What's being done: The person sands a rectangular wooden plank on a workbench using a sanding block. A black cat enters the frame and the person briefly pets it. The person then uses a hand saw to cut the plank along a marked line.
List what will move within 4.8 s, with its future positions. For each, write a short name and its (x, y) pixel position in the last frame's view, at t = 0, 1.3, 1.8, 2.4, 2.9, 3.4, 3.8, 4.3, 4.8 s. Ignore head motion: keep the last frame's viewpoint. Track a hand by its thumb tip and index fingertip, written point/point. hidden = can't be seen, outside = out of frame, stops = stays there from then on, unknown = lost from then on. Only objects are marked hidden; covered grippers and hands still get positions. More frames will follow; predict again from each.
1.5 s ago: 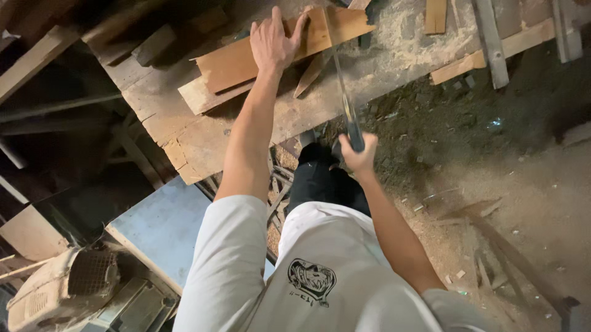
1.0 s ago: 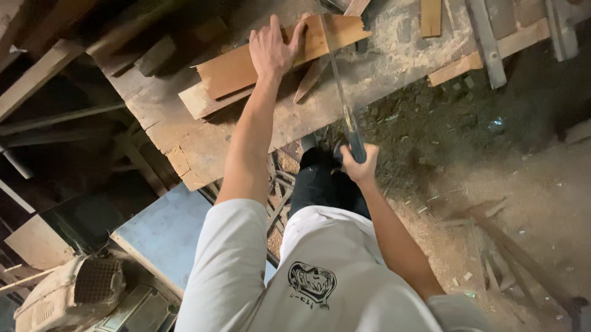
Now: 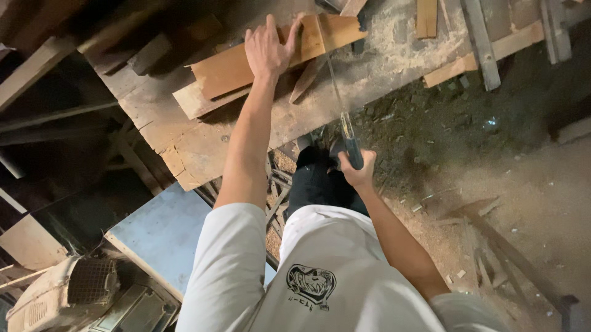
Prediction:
hand saw with dark handle: (343, 107) (334, 66) (335, 69) (337, 83) (337, 79) (337, 75) (339, 78) (339, 85) (342, 91)
right hand: (341, 150)/(347, 160) (337, 111)/(345, 123) (335, 119)/(344, 131) (336, 125)/(342, 138) (336, 120)/(345, 133) (336, 120)/(342, 133) (340, 124)/(349, 138) (340, 130)/(349, 142) (343, 134)/(355, 146)

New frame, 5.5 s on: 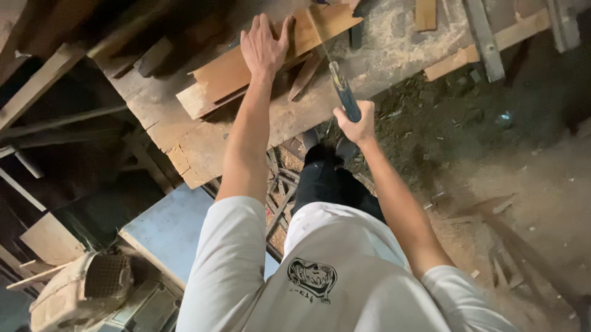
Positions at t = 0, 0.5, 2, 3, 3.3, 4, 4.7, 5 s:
hand saw with dark handle: (332, 65) (332, 64) (341, 97) (355, 103) (344, 81) (352, 100) (336, 74) (351, 99)
left hand: (287, 17)/(268, 27) (288, 19)/(271, 32) (290, 18)/(270, 26) (294, 20)/(275, 35) stops
right hand: (338, 108)/(346, 119) (337, 111)/(348, 124) (346, 138)/(356, 150) (360, 149)/(369, 160) (350, 128)/(358, 138) (359, 148)/(367, 158) (340, 115)/(348, 125) (359, 147)/(368, 156)

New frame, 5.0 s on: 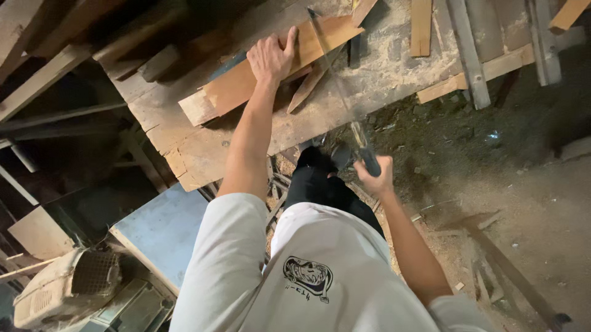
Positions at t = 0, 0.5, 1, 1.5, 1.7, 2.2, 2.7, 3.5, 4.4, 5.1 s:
hand saw with dark handle: (351, 115) (352, 111) (349, 106) (342, 96) (345, 103) (355, 114) (351, 98) (355, 100) (355, 108) (357, 118)
right hand: (357, 161)/(365, 170) (358, 155)/(364, 165) (354, 150)/(362, 160) (348, 137)/(358, 147) (352, 147)/(359, 157) (364, 157)/(370, 164) (362, 137)/(371, 147) (364, 140)/(374, 150) (364, 152)/(371, 162) (367, 162)/(375, 171)

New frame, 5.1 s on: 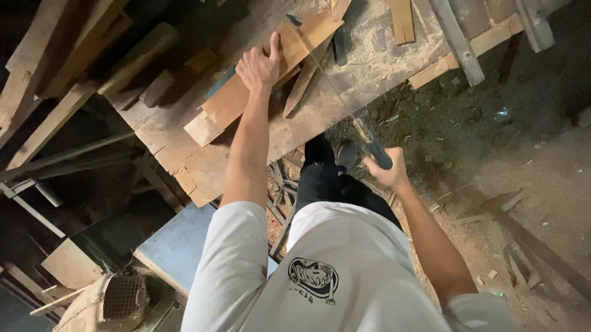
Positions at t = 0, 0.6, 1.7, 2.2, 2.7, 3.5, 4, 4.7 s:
hand saw with dark handle: (351, 113) (363, 104) (342, 78) (323, 64) (325, 70) (336, 75) (329, 69) (342, 87)
right hand: (366, 155)/(376, 163) (383, 149)/(392, 156) (364, 119)/(372, 126) (345, 101)/(356, 107) (346, 110)/(356, 118) (353, 116)/(363, 120) (351, 112)/(362, 119) (358, 125)/(369, 133)

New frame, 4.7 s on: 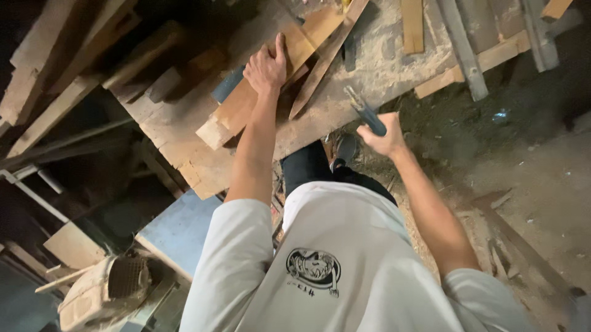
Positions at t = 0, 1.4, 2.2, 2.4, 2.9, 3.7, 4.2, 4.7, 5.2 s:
hand saw with dark handle: (347, 88) (359, 101) (340, 82) (329, 69) (321, 64) (358, 104) (349, 90) (332, 69) (335, 76)
right hand: (363, 126)/(374, 135) (375, 143)/(385, 150) (356, 124)/(365, 131) (346, 110)/(356, 117) (341, 104)/(349, 112) (373, 146)/(382, 151) (365, 130)/(375, 136) (353, 110)/(364, 116) (353, 115)/(363, 122)

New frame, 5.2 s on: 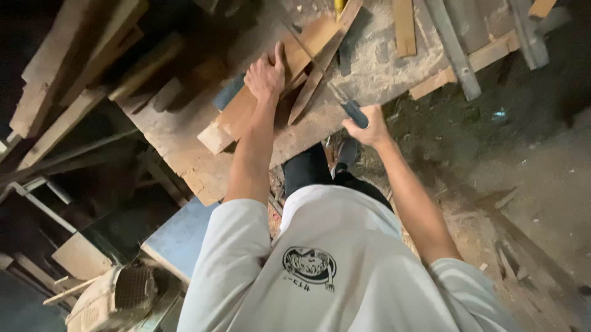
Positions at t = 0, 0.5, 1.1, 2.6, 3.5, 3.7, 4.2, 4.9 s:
hand saw with dark handle: (329, 83) (349, 96) (334, 90) (355, 105) (326, 71) (334, 87) (326, 85) (345, 110)
right hand: (347, 120)/(357, 127) (368, 138)/(376, 144) (355, 128)/(365, 136) (372, 145)/(382, 151) (345, 114)/(356, 121) (348, 122)/(356, 127) (335, 121)/(346, 128) (363, 151)/(369, 158)

